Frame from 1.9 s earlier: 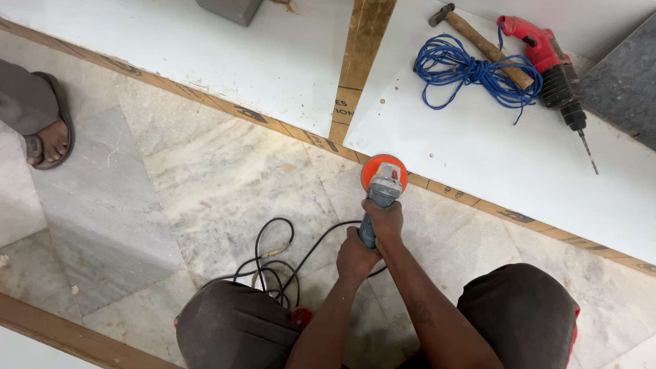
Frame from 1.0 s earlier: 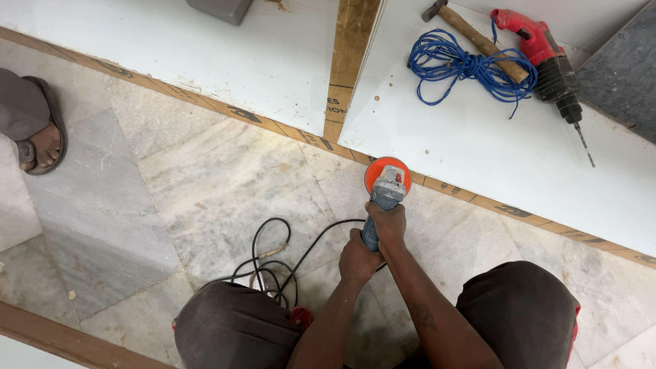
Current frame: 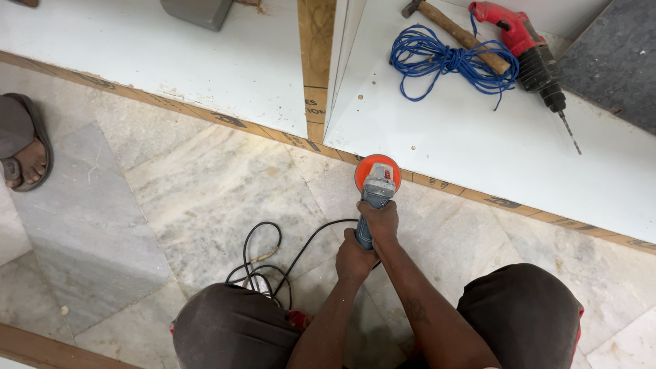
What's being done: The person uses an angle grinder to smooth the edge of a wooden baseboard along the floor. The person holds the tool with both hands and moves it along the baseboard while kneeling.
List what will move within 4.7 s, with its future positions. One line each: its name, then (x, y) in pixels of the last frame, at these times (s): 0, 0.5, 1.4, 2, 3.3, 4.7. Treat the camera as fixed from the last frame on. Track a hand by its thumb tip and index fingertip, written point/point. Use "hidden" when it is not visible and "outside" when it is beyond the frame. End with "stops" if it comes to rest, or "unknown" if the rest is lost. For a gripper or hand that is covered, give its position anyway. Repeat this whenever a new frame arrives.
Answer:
angle grinder with orange disc: (377, 194) (396, 199) (448, 215) (552, 250) (485, 245) (550, 251)
left hand: (386, 248)/(359, 239) (400, 253)/(373, 240) (445, 271)/(418, 252) (542, 304)/(509, 283) (504, 305)/(472, 279) (553, 311)/(519, 283)
right hand: (359, 203)/(375, 206) (377, 205)/(392, 210) (429, 218)/(440, 224) (534, 249)/(536, 255) (470, 252)/(482, 255) (535, 255)/(541, 256)

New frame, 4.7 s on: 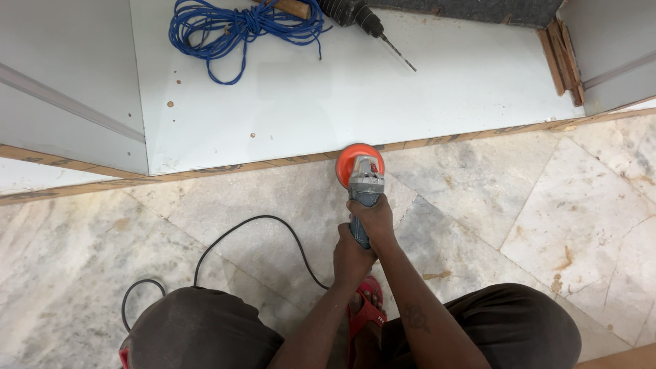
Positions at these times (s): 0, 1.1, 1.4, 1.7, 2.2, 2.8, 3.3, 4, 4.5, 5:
angle grinder with orange disc: (365, 191) (377, 188) (358, 198) (339, 194) (375, 175) (438, 182) (384, 180) (381, 186) (395, 186) (408, 182)
left hand: (382, 245)/(353, 230) (393, 243)/(365, 228) (379, 253)/(348, 238) (365, 248)/(334, 235) (407, 229)/(371, 215) (462, 245)/(424, 221) (411, 238)/(381, 218) (412, 237)/(382, 219) (424, 238)/(395, 219) (435, 234)/(407, 217)
right hand: (349, 202)/(360, 198) (362, 199)/(371, 196) (343, 212)/(356, 208) (325, 209)/(340, 203) (361, 190)/(369, 184) (420, 195)/(428, 192) (371, 195)/(389, 191) (368, 200)/(386, 197) (382, 200)/(399, 197) (395, 195)/(411, 194)

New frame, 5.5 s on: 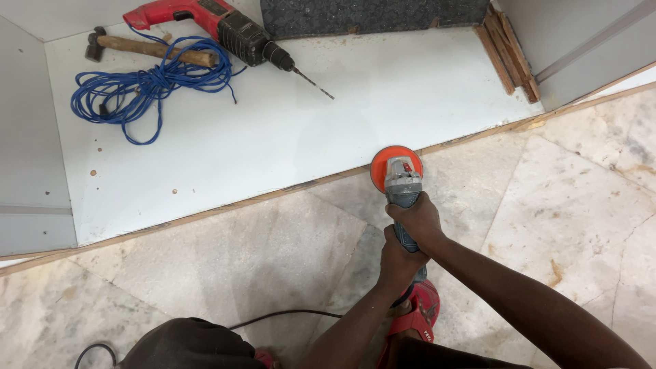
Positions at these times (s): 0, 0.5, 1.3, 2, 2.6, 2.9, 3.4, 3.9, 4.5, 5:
angle grinder with orange disc: (403, 192) (430, 185) (346, 198) (372, 192) (298, 164) (229, 171) (129, 200) (93, 242) (85, 250) (119, 296)
left hand: (431, 250)/(404, 231) (452, 246)/(420, 222) (390, 247)/(358, 232) (412, 247)/(378, 230) (347, 230)/(307, 207) (288, 244)/(252, 223) (199, 272)/(154, 247) (150, 310)/(94, 291) (117, 331)/(73, 300) outside/(103, 344)
right hand: (388, 208)/(410, 203) (411, 199)/(426, 198) (336, 219)/(358, 206) (360, 212)/(381, 200) (278, 189)/(291, 175) (207, 205)/(228, 187) (97, 241)/(121, 215) (66, 264)/(86, 247) (60, 255)/(79, 249) (88, 291)/(113, 283)

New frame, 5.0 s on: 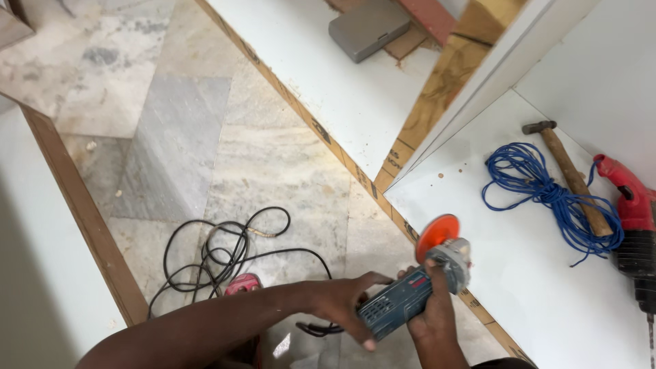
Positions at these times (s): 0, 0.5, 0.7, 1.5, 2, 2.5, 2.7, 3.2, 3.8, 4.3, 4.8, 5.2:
angle grinder with orange disc: (425, 281) (350, 246) (338, 226) (296, 68) (251, 46) (273, 67) (284, 80) (288, 85) (300, 82) (305, 74) (307, 74) (310, 80)
black power cord: (226, 256) (226, 256) (207, 231) (156, 190) stops
left hand: (366, 341)/(383, 286) (279, 276)/(294, 258) (238, 223)/(238, 206) (286, 114)/(295, 98) (255, 71)/(243, 60) (277, 82)/(262, 78) (281, 89)/(271, 86) (283, 94)/(273, 88) (284, 86)/(280, 77) (290, 82)/(284, 69) (294, 78)/(287, 72) (295, 81)/(287, 72)
right hand: (429, 262)/(421, 264) (343, 234)/(341, 245) (331, 216)/(331, 227) (274, 61)/(291, 67) (240, 51)/(250, 61) (266, 71)/(279, 82) (280, 86)/(290, 105) (284, 92)/(294, 102) (292, 94)/(304, 109) (300, 89)/(308, 102) (306, 90)/(314, 97) (309, 105)/(314, 112)

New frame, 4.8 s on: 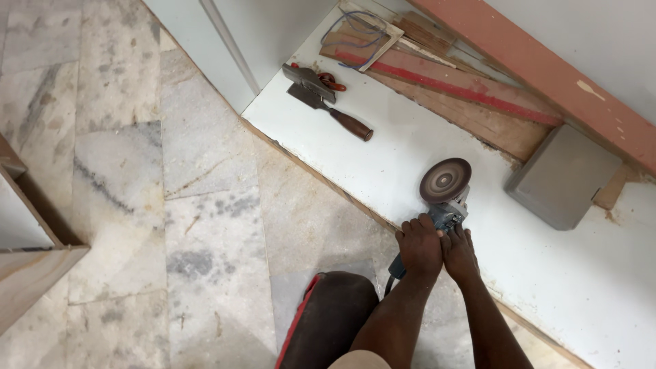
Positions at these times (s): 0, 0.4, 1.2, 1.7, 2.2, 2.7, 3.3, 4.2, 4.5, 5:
angle grinder with orange disc: (441, 211) (441, 215) (431, 217) (430, 221) (429, 216) (446, 216) (516, 368) (516, 320) (527, 331) (541, 360)
left hand: (435, 230)/(426, 225) (436, 233)/(424, 225) (428, 245)/(415, 227) (427, 244)/(412, 225) (422, 238)/(411, 216) (443, 246)/(427, 227) outside/(479, 355) outside/(467, 341) outside/(471, 346) outside
right hand: (442, 231)/(442, 227) (438, 240)/(439, 241) (427, 239)/(423, 235) (427, 241)/(429, 237) (423, 235)/(424, 232) (442, 235)/(440, 237) (522, 366)/(512, 355) (500, 317)/(509, 332) (506, 324)/(522, 346) (520, 346)/outside

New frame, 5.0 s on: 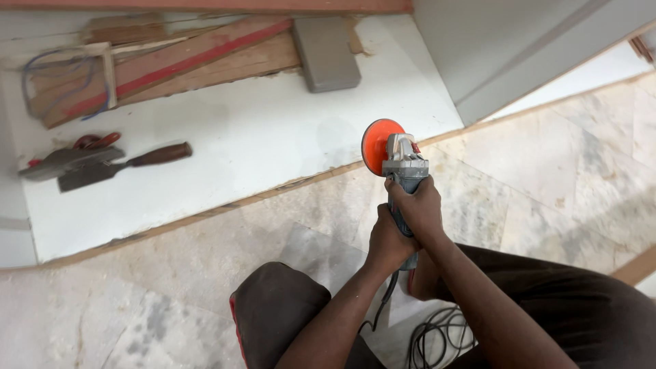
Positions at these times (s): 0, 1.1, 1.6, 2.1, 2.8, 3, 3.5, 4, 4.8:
angle grinder with orange disc: (403, 176) (435, 169) (430, 176) (433, 172) (427, 169) stops
left hand: (432, 238)/(395, 213) (463, 223)/(426, 203) (436, 193)/(409, 193) (447, 180)/(436, 180) (452, 176)/(438, 174) (455, 175)/(443, 173) (453, 177)/(442, 175) stops
right hand: (389, 182)/(411, 185) (434, 169)/(439, 177) (429, 190)/(426, 187) (436, 202)/(439, 179) (422, 195)/(427, 183) stops

